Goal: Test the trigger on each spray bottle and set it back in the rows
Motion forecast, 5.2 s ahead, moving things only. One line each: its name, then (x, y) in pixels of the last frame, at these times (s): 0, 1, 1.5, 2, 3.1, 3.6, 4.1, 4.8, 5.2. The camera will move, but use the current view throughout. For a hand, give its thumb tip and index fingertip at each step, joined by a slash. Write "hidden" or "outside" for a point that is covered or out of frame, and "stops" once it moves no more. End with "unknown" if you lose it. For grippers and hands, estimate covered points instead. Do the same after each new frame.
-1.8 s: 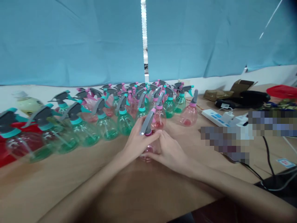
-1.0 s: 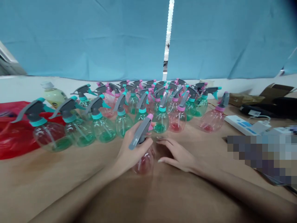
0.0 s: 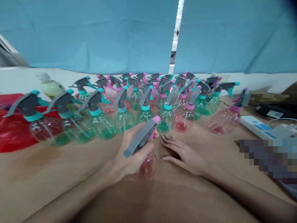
left hand: (150, 141)/(157, 138) (152, 137)/(154, 134) (152, 137)/(154, 135) (152, 137)/(153, 135) (151, 138)/(155, 134) (150, 139)/(153, 138) (151, 136)/(156, 126) stops

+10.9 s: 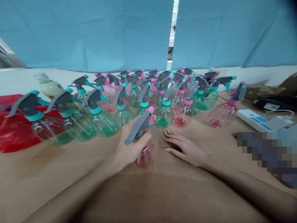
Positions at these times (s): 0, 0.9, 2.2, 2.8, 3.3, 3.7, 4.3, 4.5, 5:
pink spray bottle with grey trigger head: (143, 141) (143, 141) (151, 147) (202, 135) (214, 121) (209, 111) (204, 105) stops
left hand: (147, 131)/(149, 130) (149, 130)/(150, 128) (154, 134)/(157, 132) (215, 124)/(208, 112) (228, 124)/(213, 97) (198, 133)/(198, 122) (192, 137)/(193, 129) (191, 137)/(192, 130) (191, 134)/(192, 128)
right hand: (168, 151)/(163, 139) (168, 151)/(162, 139) (167, 151)/(162, 140) (198, 165)/(194, 128) (209, 133)/(210, 120) (201, 118)/(210, 108) (196, 110)/(207, 104) (202, 109)/(212, 101) (222, 108)/(229, 96)

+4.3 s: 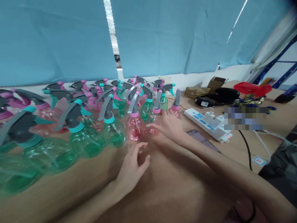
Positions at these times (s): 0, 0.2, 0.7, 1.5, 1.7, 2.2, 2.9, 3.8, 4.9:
pink spray bottle with grey trigger head: (175, 110) (175, 110) (173, 113) (159, 150) (136, 175) (76, 212) (67, 215) (69, 212) (69, 212)
left hand: (147, 155)/(147, 146) (146, 155)/(147, 146) (146, 153)/(146, 145) (162, 157)/(155, 133) (151, 162)/(146, 138) (73, 197)/(85, 188) (75, 191)/(85, 182) (81, 186)/(91, 169) (83, 186)/(86, 179)
right hand: (149, 123)/(159, 115) (151, 124)/(161, 113) (170, 117)/(174, 105) (147, 183)/(152, 152) outside/(125, 166) outside/(90, 189) (113, 202)/(112, 167) (116, 189)/(112, 168) (115, 188)/(113, 167)

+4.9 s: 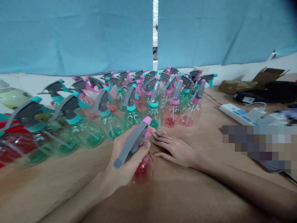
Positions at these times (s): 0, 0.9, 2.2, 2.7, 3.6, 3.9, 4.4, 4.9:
left hand: (147, 143)/(148, 138) (144, 142)/(147, 141) (144, 140)/(149, 128) (144, 142)/(149, 138) (143, 143)/(148, 139) (142, 143)/(146, 140) (143, 143)/(148, 133) (142, 142)/(147, 137)

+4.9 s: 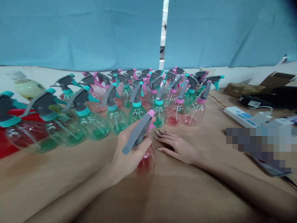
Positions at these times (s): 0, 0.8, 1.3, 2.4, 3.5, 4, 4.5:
left hand: (146, 136)/(151, 132) (146, 137)/(150, 136) (145, 136)/(150, 133) (147, 134)/(153, 125) (147, 135)/(152, 123) (147, 134)/(151, 125) (148, 132)/(148, 123)

